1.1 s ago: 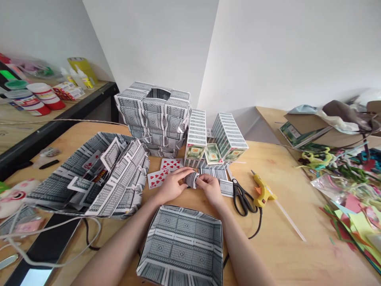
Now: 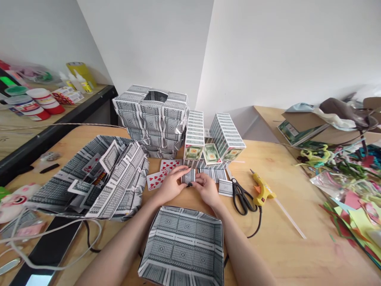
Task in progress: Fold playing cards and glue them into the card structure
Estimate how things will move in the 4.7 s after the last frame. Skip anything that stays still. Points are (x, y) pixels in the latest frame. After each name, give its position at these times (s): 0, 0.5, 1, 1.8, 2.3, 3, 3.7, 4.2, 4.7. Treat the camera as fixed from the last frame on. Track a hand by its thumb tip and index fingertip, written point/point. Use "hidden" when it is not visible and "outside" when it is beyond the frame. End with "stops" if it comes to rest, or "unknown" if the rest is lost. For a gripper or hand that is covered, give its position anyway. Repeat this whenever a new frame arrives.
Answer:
red hearts playing card: (155, 180) (155, 180) (155, 180) (155, 180) (150, 182) (178, 173) (179, 178) (181, 179) (191, 176)
left hand: (185, 183)/(192, 170) (186, 177)/(186, 177) (185, 175)/(181, 182) (171, 172)/(168, 161) (168, 173)/(169, 162) (180, 175)/(185, 171) (173, 171)/(175, 163) (173, 176)/(180, 162) (175, 173)/(182, 166)
right hand: (191, 183)/(193, 179) (191, 185)/(192, 181) (191, 185)/(193, 183) (195, 178)/(199, 171) (195, 177)/(195, 177) (187, 197)/(183, 193) (191, 183)/(187, 179) (190, 182)/(190, 177) (202, 175)/(199, 173)

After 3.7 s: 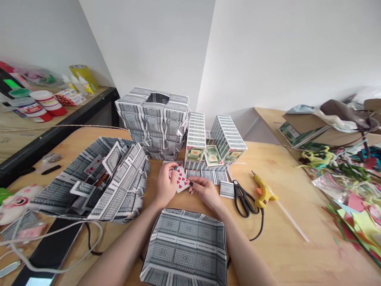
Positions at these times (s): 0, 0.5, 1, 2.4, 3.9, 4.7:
red hearts playing card: (182, 180) (184, 181) (193, 178) (200, 178) stops
eight of hearts playing card: (168, 163) (168, 163) (168, 163) (192, 182) stops
left hand: (174, 173)/(177, 165) (174, 177)/(181, 164) (176, 175)/(183, 168) (187, 188)/(192, 191) (188, 177)/(186, 179) (188, 177)/(186, 180)
right hand: (192, 185)/(189, 180) (191, 184)/(191, 179) (203, 176)/(200, 174) (202, 176)/(200, 177) (199, 179)/(196, 177) (197, 180)/(196, 181)

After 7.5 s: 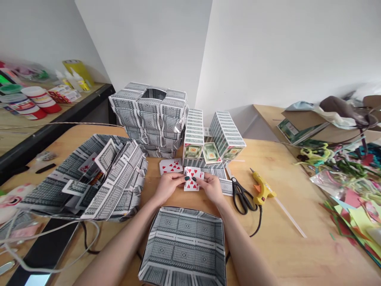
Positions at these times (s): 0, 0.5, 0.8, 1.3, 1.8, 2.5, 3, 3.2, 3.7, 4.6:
left hand: (189, 179)/(190, 177) (189, 179)/(190, 179) (188, 179)/(188, 181) (185, 176)/(180, 182) (185, 175)/(178, 187) (184, 173)/(179, 187) (182, 170)/(178, 183) (183, 173)/(179, 182) (182, 175)/(180, 181) (187, 180)/(182, 189)

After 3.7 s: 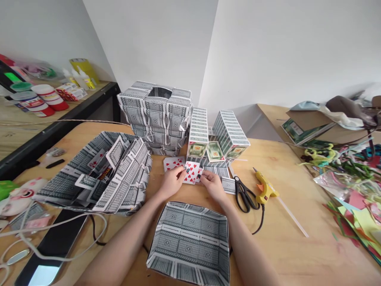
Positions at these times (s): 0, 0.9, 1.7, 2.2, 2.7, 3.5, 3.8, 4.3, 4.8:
left hand: (186, 172)/(184, 178) (191, 177)/(186, 186) (187, 173)/(182, 183) (191, 177)/(181, 187) (192, 177)/(182, 188) (192, 179)/(183, 188) (189, 174)/(179, 182) (190, 177)/(180, 184) (190, 175)/(184, 184)
right hand: (199, 176)/(194, 174) (198, 175)/(197, 181) (198, 176)/(196, 176) (199, 176)/(198, 178) (200, 176)/(199, 180) (204, 172)/(204, 183) (204, 171)/(201, 178) (203, 178)/(202, 179) (206, 173)/(203, 176)

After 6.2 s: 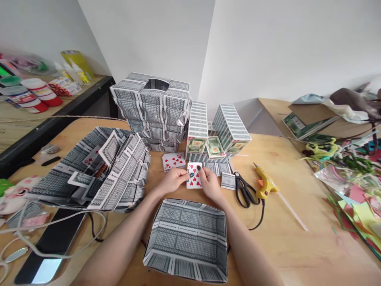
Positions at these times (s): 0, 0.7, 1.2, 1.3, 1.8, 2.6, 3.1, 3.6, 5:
left hand: (192, 176)/(182, 183) (191, 172)/(182, 180) (189, 169)/(191, 165) (187, 167)/(190, 161) (187, 169)/(191, 163) (188, 169)/(192, 161) (188, 171)/(190, 157) (188, 170)/(192, 161) (186, 168)/(188, 161)
right hand: (199, 169)/(202, 178) (204, 168)/(205, 180) (199, 171)/(204, 181) (199, 171)/(203, 181) (202, 169)/(201, 171) (201, 168)/(200, 170) (201, 168)/(198, 162) (201, 169)/(196, 167) (200, 170)/(195, 170)

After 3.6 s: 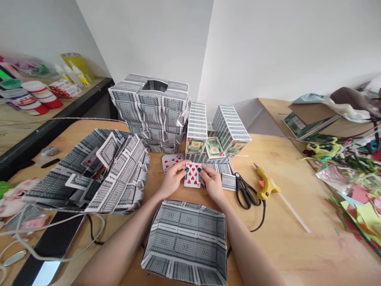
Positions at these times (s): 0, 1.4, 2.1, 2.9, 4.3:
eight of hearts playing card: (193, 175) (192, 176) (193, 178) (188, 182) (186, 183)
left hand: (187, 171)/(191, 162) (185, 170)/(188, 162) (186, 171)/(190, 165) (184, 172)/(188, 173) (190, 172)/(190, 177)
right hand: (200, 170)/(196, 168) (199, 172)/(195, 171) (200, 172)/(196, 170) (199, 175)/(197, 173) (190, 176)/(191, 182)

